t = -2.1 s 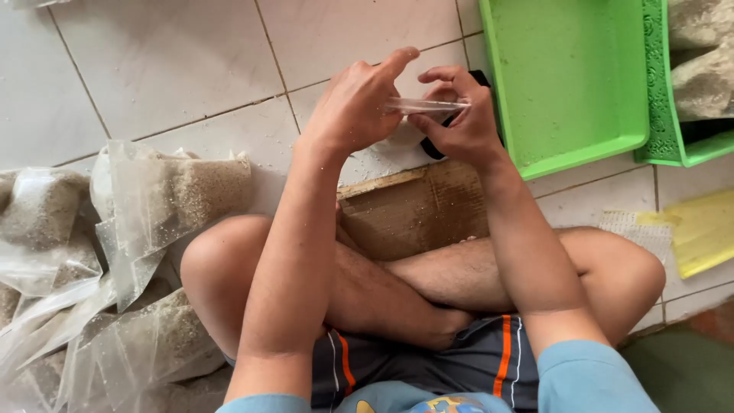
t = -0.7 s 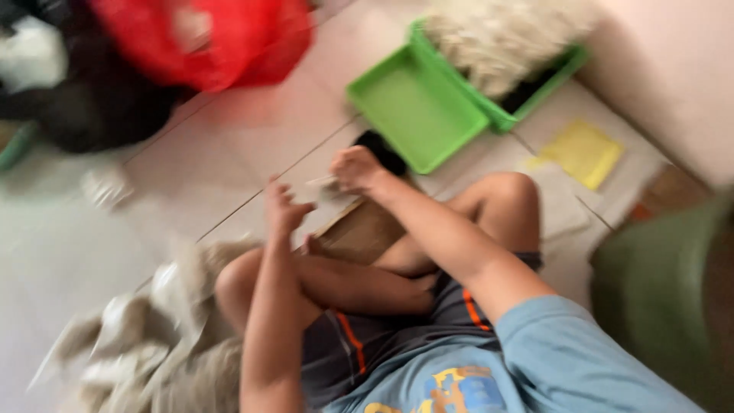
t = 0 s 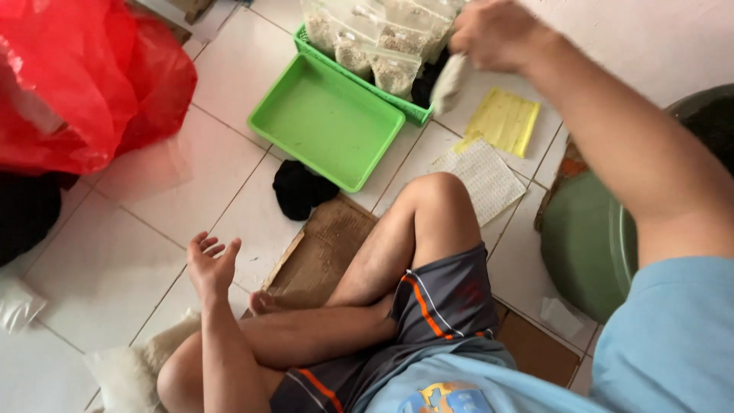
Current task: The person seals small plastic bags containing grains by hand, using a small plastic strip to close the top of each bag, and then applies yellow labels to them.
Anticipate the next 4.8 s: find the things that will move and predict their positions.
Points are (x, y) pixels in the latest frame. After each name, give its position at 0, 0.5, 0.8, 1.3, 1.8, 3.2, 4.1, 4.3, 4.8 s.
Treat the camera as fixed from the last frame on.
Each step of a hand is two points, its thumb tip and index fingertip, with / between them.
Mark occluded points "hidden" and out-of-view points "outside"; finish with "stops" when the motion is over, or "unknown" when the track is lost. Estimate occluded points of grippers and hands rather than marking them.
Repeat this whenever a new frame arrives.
small clear bag of grains: (448, 83) (465, 51) (474, 35) (486, 13) (480, 10) (440, 44) stops
left hand: (236, 242)/(207, 234) (230, 233)/(203, 218) (228, 236)/(201, 217) (226, 249)/(212, 220) (230, 251)/(213, 225) (96, 348)/(65, 355) (123, 365)/(78, 372) (118, 369)/(70, 380) (108, 330)/(72, 314)

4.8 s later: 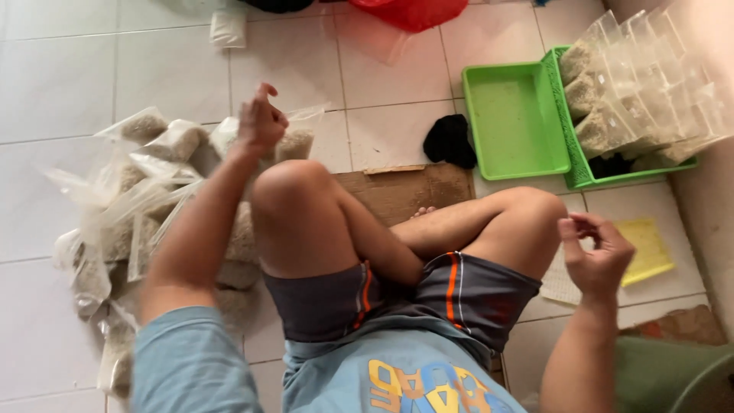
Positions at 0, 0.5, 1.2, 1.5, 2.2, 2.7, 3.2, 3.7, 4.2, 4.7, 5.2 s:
small clear bag of grains: (295, 138) (371, 122) (404, 129) (404, 122) (396, 124) (385, 111) (392, 110) (395, 116) (385, 124) (393, 131) (387, 129)
black cloth: (450, 141) (450, 141) (450, 141) (450, 141) (450, 141) (444, 127) (444, 121) (453, 114) (422, 143) (421, 131) (408, 117)
left hand: (278, 122)/(276, 93) (362, 115)/(360, 84) (387, 126)/(385, 97) (390, 124)/(384, 97) (382, 123)/(382, 101) (374, 110)/(376, 121) (385, 110)/(384, 111) (391, 117)/(385, 109) (361, 102)/(389, 115) (380, 100)/(392, 117) (382, 109)/(403, 125)
right hand: (563, 223)/(572, 216) (461, 165)/(473, 139) (423, 121)/(424, 119) (421, 120)/(422, 118) (430, 132)/(435, 104) (443, 132)/(443, 131) (480, 109)/(470, 102) (483, 110)/(478, 110) (391, 143)/(408, 119) (396, 145)/(410, 127) (380, 139)/(401, 109)

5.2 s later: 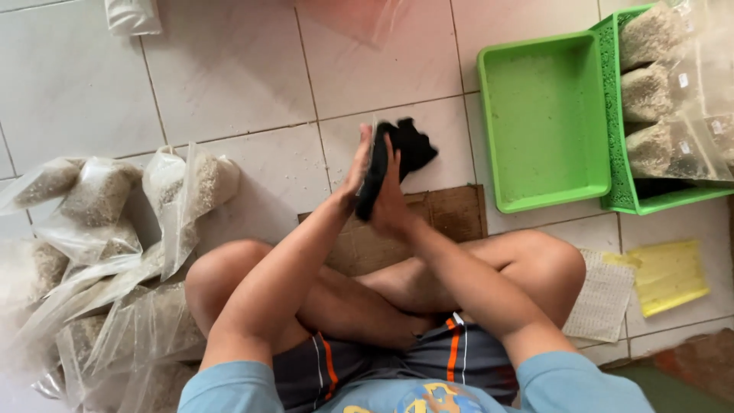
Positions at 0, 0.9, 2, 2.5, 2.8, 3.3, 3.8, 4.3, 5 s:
small clear bag of grains: (370, 155) (364, 150) (376, 161) (387, 157) (372, 138) (379, 140) (381, 146) (381, 148) (358, 123)
black cloth: (398, 155) (394, 145) (380, 122) (375, 110) (384, 121) (412, 126) (406, 148) (411, 138) (413, 142)
left hand: (361, 122)/(391, 130) (359, 110)/(381, 122) (342, 109)/(383, 111) (407, 214)/(367, 127) (373, 153)/(370, 145) (379, 133)/(387, 165) (373, 130)/(397, 144) (371, 135)/(388, 162) (318, 111)/(356, 105)
right hand: (361, 192)/(387, 133) (363, 185)/(386, 136) (379, 164)/(384, 125) (400, 136)/(392, 125) (400, 132)/(387, 129) (407, 132)/(387, 133) (404, 134)/(384, 138) (406, 128)/(399, 142) (417, 128)/(398, 131)

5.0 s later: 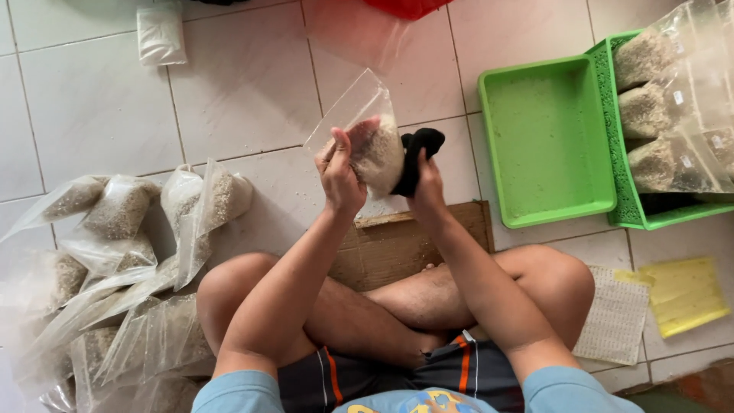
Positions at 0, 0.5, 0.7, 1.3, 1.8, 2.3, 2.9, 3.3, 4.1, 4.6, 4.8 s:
small clear bag of grains: (367, 140) (371, 142) (356, 134) (351, 131) (377, 135) (400, 147) (342, 137) (410, 124) (382, 159) (393, 147) (423, 166)
black cloth: (417, 156) (402, 186) (396, 178) (392, 182) (416, 169) (418, 178) (406, 174) (432, 165) (417, 167) (405, 186) (419, 123)
left hand: (330, 130)/(365, 124) (339, 146)/(365, 128) (324, 144)/(345, 126) (312, 137)/(335, 117) (337, 132)/(366, 125) (427, 201)/(375, 102) (333, 161)/(356, 118) (378, 148)/(341, 115) (348, 154)/(404, 130) (380, 209)/(371, 124) (407, 232)/(394, 135)
right hand: (422, 147)/(405, 151) (407, 171)/(393, 177) (395, 175)/(386, 176) (379, 184)/(385, 179) (443, 136)/(407, 130) (411, 149)/(397, 152) (380, 211)/(384, 182) (415, 153)/(410, 152) (414, 179)/(399, 135) (420, 208)/(410, 154) (450, 175)/(415, 135)

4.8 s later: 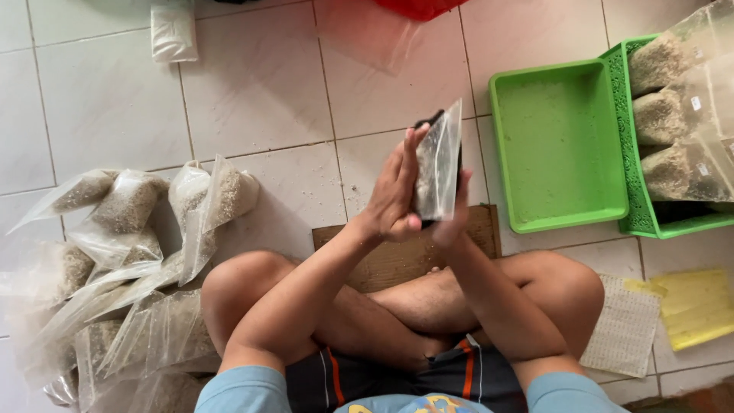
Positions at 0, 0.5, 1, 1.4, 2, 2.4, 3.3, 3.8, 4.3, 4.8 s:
small clear bag of grains: (437, 166) (417, 156) (401, 161) (397, 161) (401, 157) (403, 159) (400, 153) (399, 156) (397, 161) (382, 151)
black cloth: (436, 122) (428, 170) (413, 173) (412, 179) (418, 153) (414, 149) (413, 137) (408, 145) (405, 147) (400, 194)
left hand: (418, 234)/(409, 133) (420, 190)/(393, 128) (402, 172)/(401, 129) (381, 160)/(403, 138) (355, 140)/(378, 112) (390, 149)/(395, 121) (377, 137)/(386, 119) (397, 156)/(421, 144) (374, 144)/(393, 127) (362, 131)/(361, 119)
right hand: (465, 177)/(431, 134) (465, 162)/(428, 134) (438, 186)/(404, 155) (406, 198)/(385, 144) (404, 180)/(394, 156) (463, 185)/(413, 137) (409, 158)/(396, 130) (459, 179)/(430, 119) (407, 183)/(409, 144) (411, 186)/(411, 172)

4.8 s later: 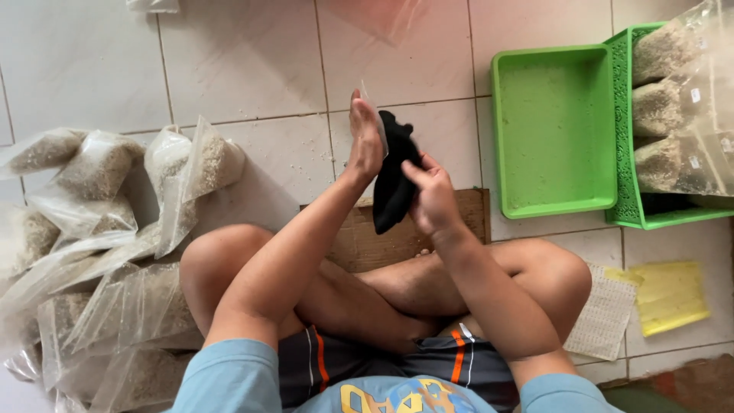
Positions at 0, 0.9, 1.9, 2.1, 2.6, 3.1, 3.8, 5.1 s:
small clear bag of grains: (376, 124) (404, 127) (396, 107) (396, 115) (414, 131) (405, 141) stops
black cloth: (395, 170) (436, 147) (430, 113) (438, 117) (480, 108) (463, 96) stops
left hand: (357, 100)/(354, 88) (389, 113)/(383, 85) (383, 136)/(370, 79) (379, 120)/(364, 84) (399, 131)/(407, 86) (390, 139)/(396, 94) (391, 144)/(401, 103) (399, 141)/(405, 112)
right hand: (406, 161)/(406, 147) (436, 131)/(437, 134) (404, 147)/(411, 127) (411, 153)/(417, 142) (494, 119)/(506, 104) (452, 133)/(452, 132) (412, 148)/(416, 128) (410, 139)/(419, 139)

